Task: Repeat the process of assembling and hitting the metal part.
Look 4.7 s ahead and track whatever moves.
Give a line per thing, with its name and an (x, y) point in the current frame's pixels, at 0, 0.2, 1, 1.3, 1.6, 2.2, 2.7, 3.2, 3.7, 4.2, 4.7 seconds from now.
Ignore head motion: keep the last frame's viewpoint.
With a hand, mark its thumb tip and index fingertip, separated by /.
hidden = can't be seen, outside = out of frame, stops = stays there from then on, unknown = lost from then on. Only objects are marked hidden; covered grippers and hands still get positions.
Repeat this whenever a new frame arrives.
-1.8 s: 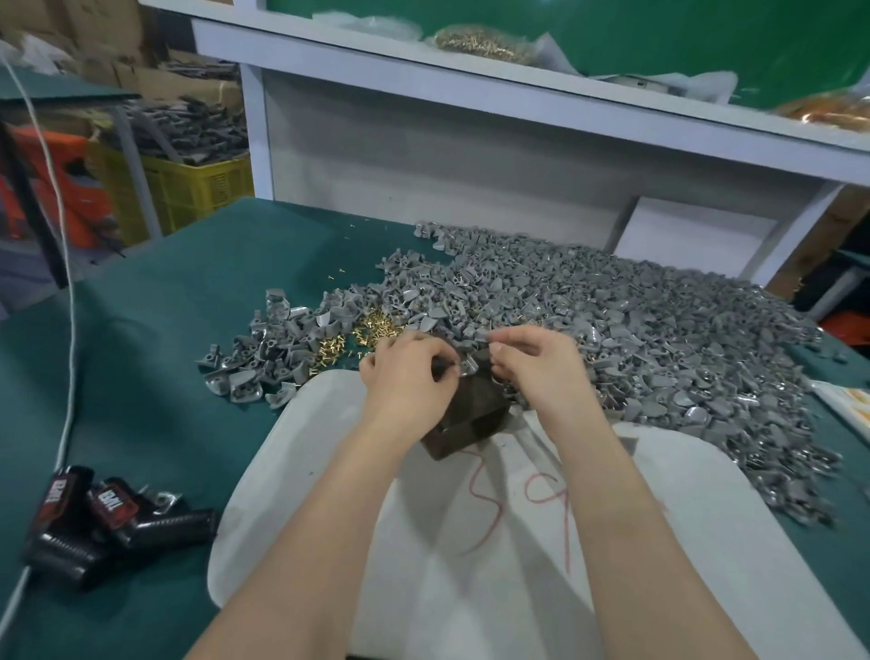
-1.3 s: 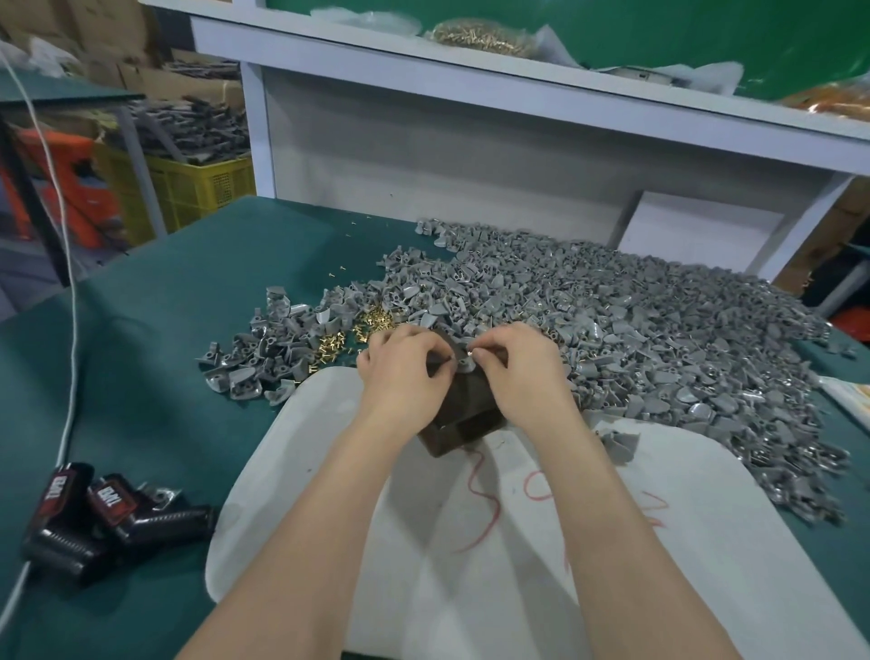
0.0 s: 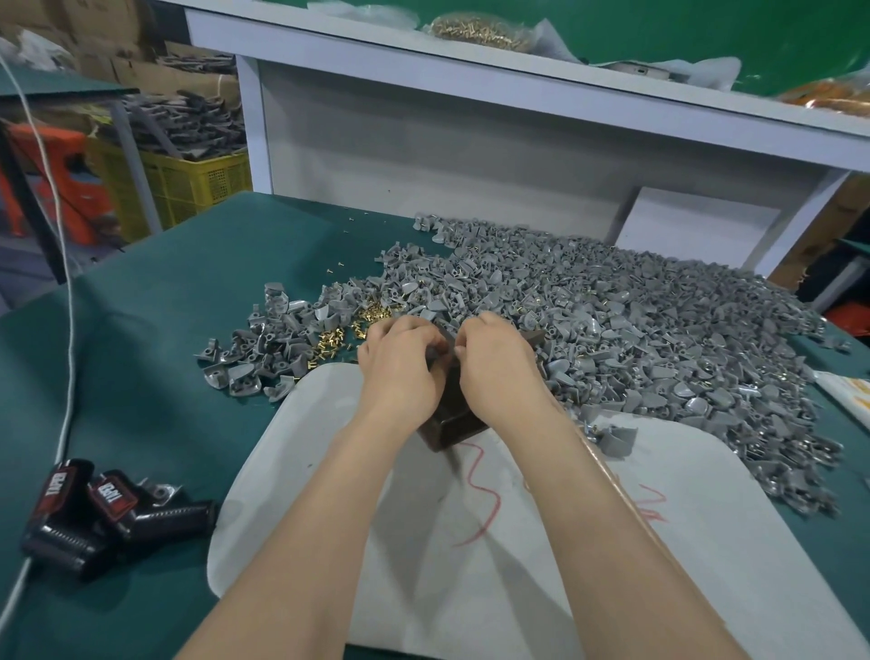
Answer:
hammer with wooden handle: (598, 456) (598, 456) (598, 456) (598, 456) (576, 437) (585, 396) (584, 376) (587, 411) (560, 432) (554, 425) (548, 418)
left hand: (439, 348)/(444, 344) (441, 348)/(447, 344) (442, 346)/(446, 347) (441, 349)/(444, 351) (443, 349)/(443, 353) (439, 346)/(438, 348) (439, 345)/(440, 352) (436, 346)/(436, 345) (443, 334)/(447, 336) (320, 308)/(309, 286) (296, 318)/(285, 301)
right hand: (461, 338)/(456, 328) (459, 339)/(455, 336) (461, 338)/(458, 347) (466, 337)/(460, 344) (524, 384)/(536, 401) (512, 339)/(501, 288) (530, 315)/(525, 255) (507, 359)/(488, 311) (512, 340)/(522, 323) (424, 285)/(440, 241) (335, 314)/(332, 316)

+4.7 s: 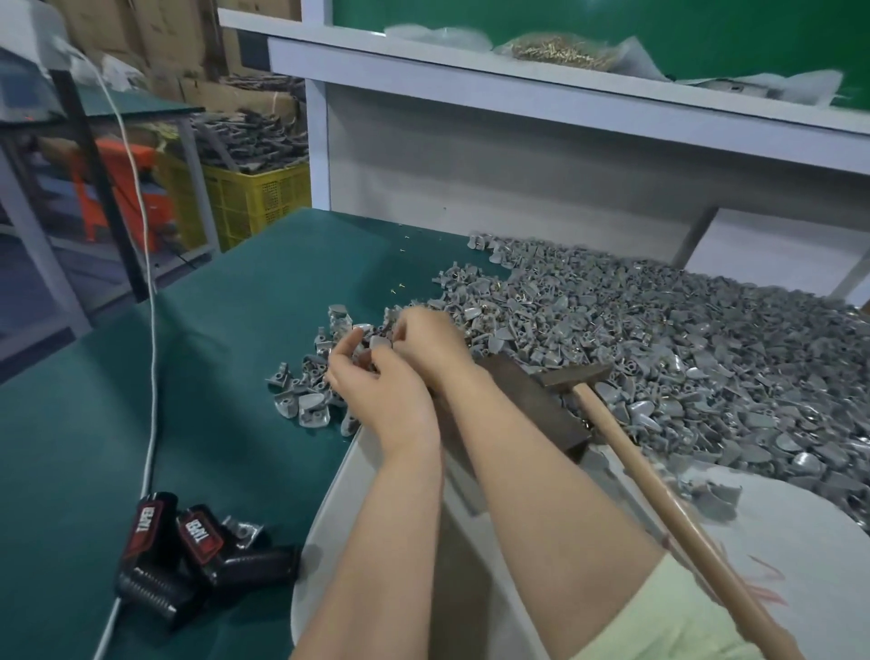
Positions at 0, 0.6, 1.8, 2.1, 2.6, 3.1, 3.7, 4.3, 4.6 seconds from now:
small grey metal part: (364, 344) (456, 314) (356, 328) (355, 329) (532, 365) (537, 396) stops
left hand: (370, 348)/(361, 330) (447, 318)/(458, 306) (352, 335)/(359, 327) (349, 337)/(357, 329) (510, 366)/(525, 347) (521, 388)/(525, 384) (529, 387)/(530, 392) stops
right hand: (402, 340)/(398, 342) (461, 322)/(454, 320) (379, 350)/(386, 353) (379, 348)/(388, 352) (561, 347)/(554, 342) (568, 365)/(557, 362) (537, 388)/(538, 395) (539, 383)/(536, 389) (541, 388)/(541, 395)

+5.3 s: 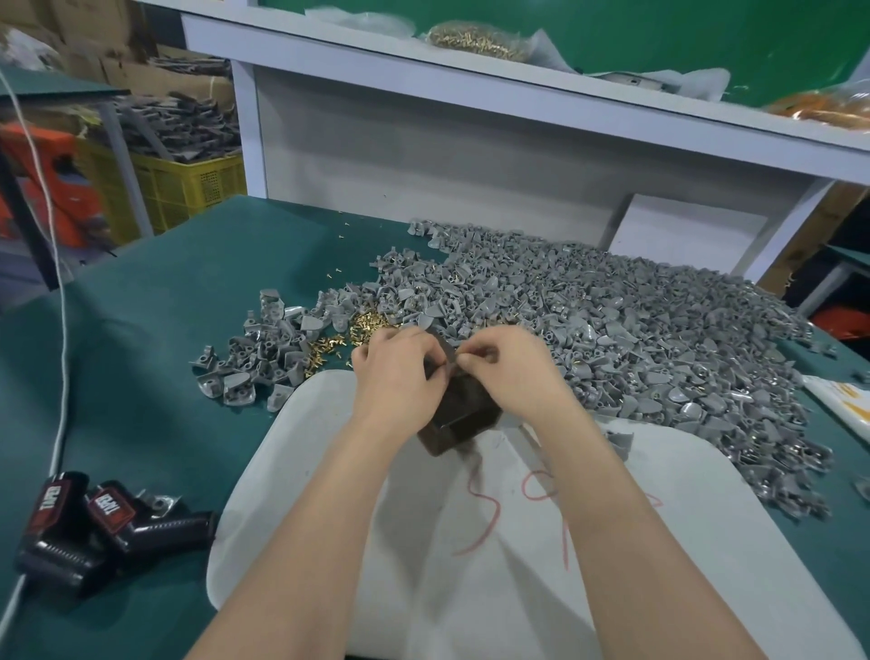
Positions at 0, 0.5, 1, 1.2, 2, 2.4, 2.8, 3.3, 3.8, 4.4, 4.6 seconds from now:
hammer with wooden handle: hidden (572, 408) (577, 388) (591, 422) (557, 402) (547, 406) (536, 409) (522, 414) stops
small grey metal part: hidden hidden hidden hidden hidden hidden hidden (278, 318) (385, 298) (279, 312) (279, 309)
left hand: (449, 357)/(443, 363) (437, 353)/(433, 357) (438, 353)/(435, 362) (436, 351)/(435, 358) (434, 347)/(436, 355) (444, 337)/(446, 342) (311, 310)/(303, 290) (282, 323)/(274, 307) (378, 304)/(379, 290) (283, 308)/(270, 306) (280, 311)/(272, 300)
right hand: (466, 353)/(457, 354) (516, 362)/(527, 356) (510, 320)/(514, 266) (498, 354)/(485, 311) (510, 341)/(512, 314) (459, 341)/(463, 323) (441, 284)/(468, 231) (329, 320)/(325, 323) (410, 304)/(388, 295) (331, 335)/(328, 331) (324, 331)/(327, 335)

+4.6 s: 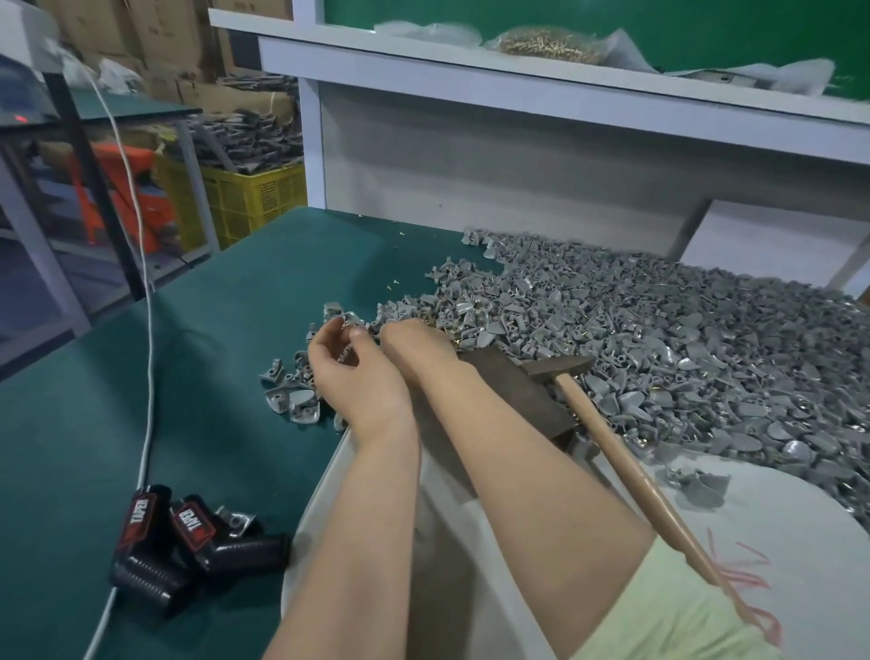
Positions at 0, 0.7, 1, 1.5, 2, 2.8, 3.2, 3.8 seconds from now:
small grey metal part: (348, 325) (396, 307) (529, 335) (530, 361) hidden hidden hidden hidden
small grey metal part: hidden hidden hidden hidden hidden (433, 316) (525, 375) (507, 379)
left hand: (348, 328)/(341, 316) (390, 313)/(386, 307) (516, 351)/(523, 331) (512, 362)/(523, 353) (392, 327)/(388, 304) (429, 333)/(425, 303) (515, 377)/(518, 372) (500, 372)/(503, 370)
right hand: (386, 346)/(388, 349) (444, 309)/(425, 305) (546, 332)/(532, 319) (567, 364)/(546, 361) (578, 299)/(600, 322) (435, 305)/(431, 314) (554, 363)/(538, 349) (510, 372)/(503, 372)

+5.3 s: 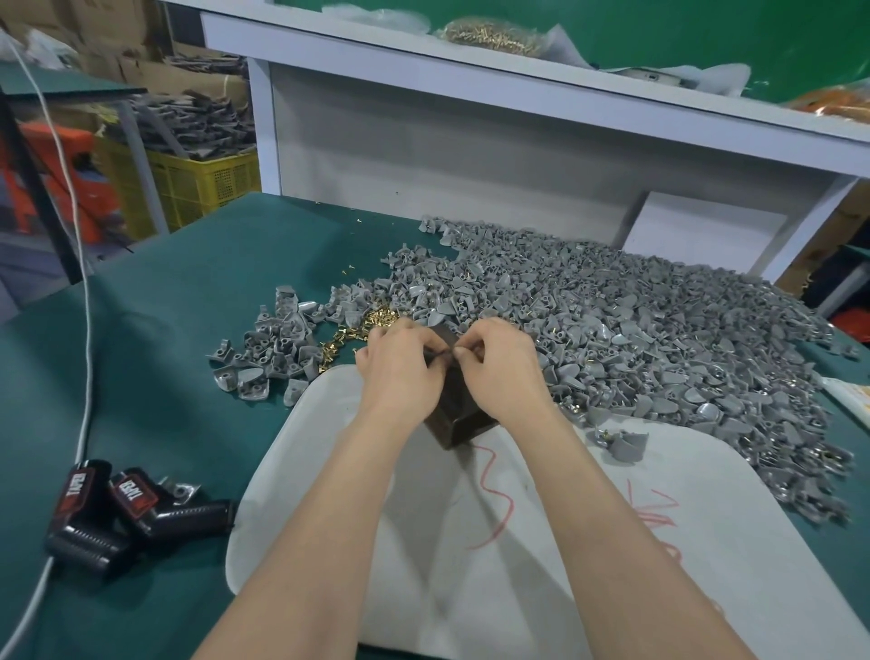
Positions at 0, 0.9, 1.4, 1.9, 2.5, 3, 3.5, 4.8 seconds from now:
hammer with wooden handle: hidden hidden (574, 441) (610, 406) (603, 354) (566, 422) (528, 390) (528, 390)
left hand: (443, 344)/(448, 344) (429, 350)/(441, 347) (448, 348)/(449, 349) (444, 346)/(444, 351) (442, 346)/(444, 350) (439, 340)/(441, 342) (377, 307)/(386, 290) (339, 299)/(349, 301)
right hand: (458, 345)/(455, 349) (465, 344)/(460, 343) (523, 381)/(537, 401) (519, 316)/(511, 280) (540, 309)/(539, 257) (521, 353)/(523, 356) (502, 290)/(548, 248) (372, 292)/(361, 287)

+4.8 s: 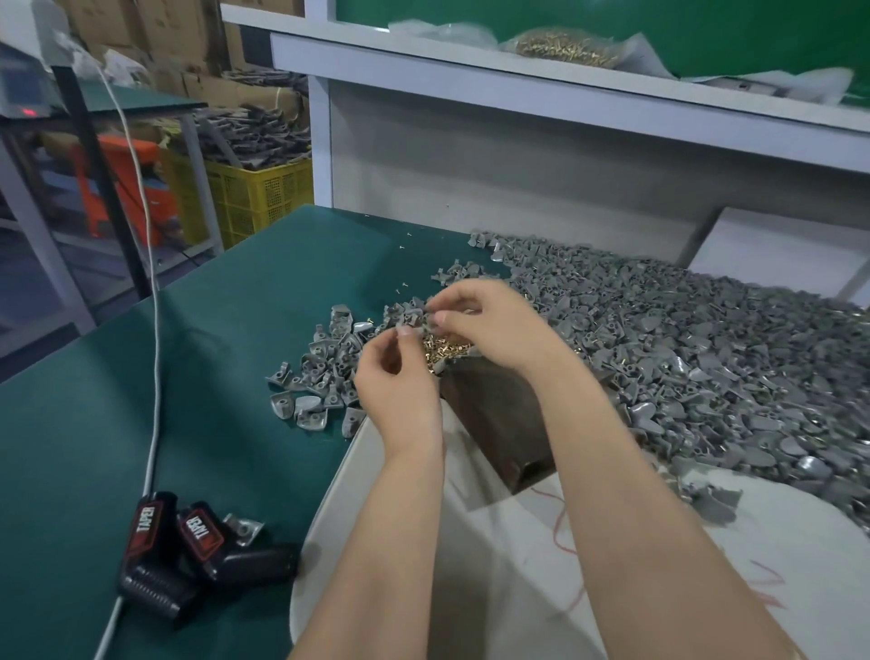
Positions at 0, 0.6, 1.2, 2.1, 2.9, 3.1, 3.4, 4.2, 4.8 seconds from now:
hammer with wooden handle: (668, 482) (668, 482) (668, 482) hidden hidden hidden hidden (731, 526) outside
small grey metal part: (412, 321) (376, 331) (548, 390) (534, 395) stops
left hand: (402, 327)/(412, 329) (379, 331)/(377, 332) (538, 379)/(533, 386) (528, 387)/(524, 388) (521, 390)/(522, 390) (519, 388)/(525, 392) (517, 390)/(522, 393) (520, 386)/(519, 393) (513, 383)/(514, 389)
right hand: (435, 319)/(424, 314) (405, 348)/(409, 350) (585, 365)/(566, 357) (536, 389)/(536, 393) (538, 383)/(534, 390) (539, 386)/(533, 390) (543, 379)/(536, 384) (598, 424)/(608, 427) (614, 381)/(609, 316)

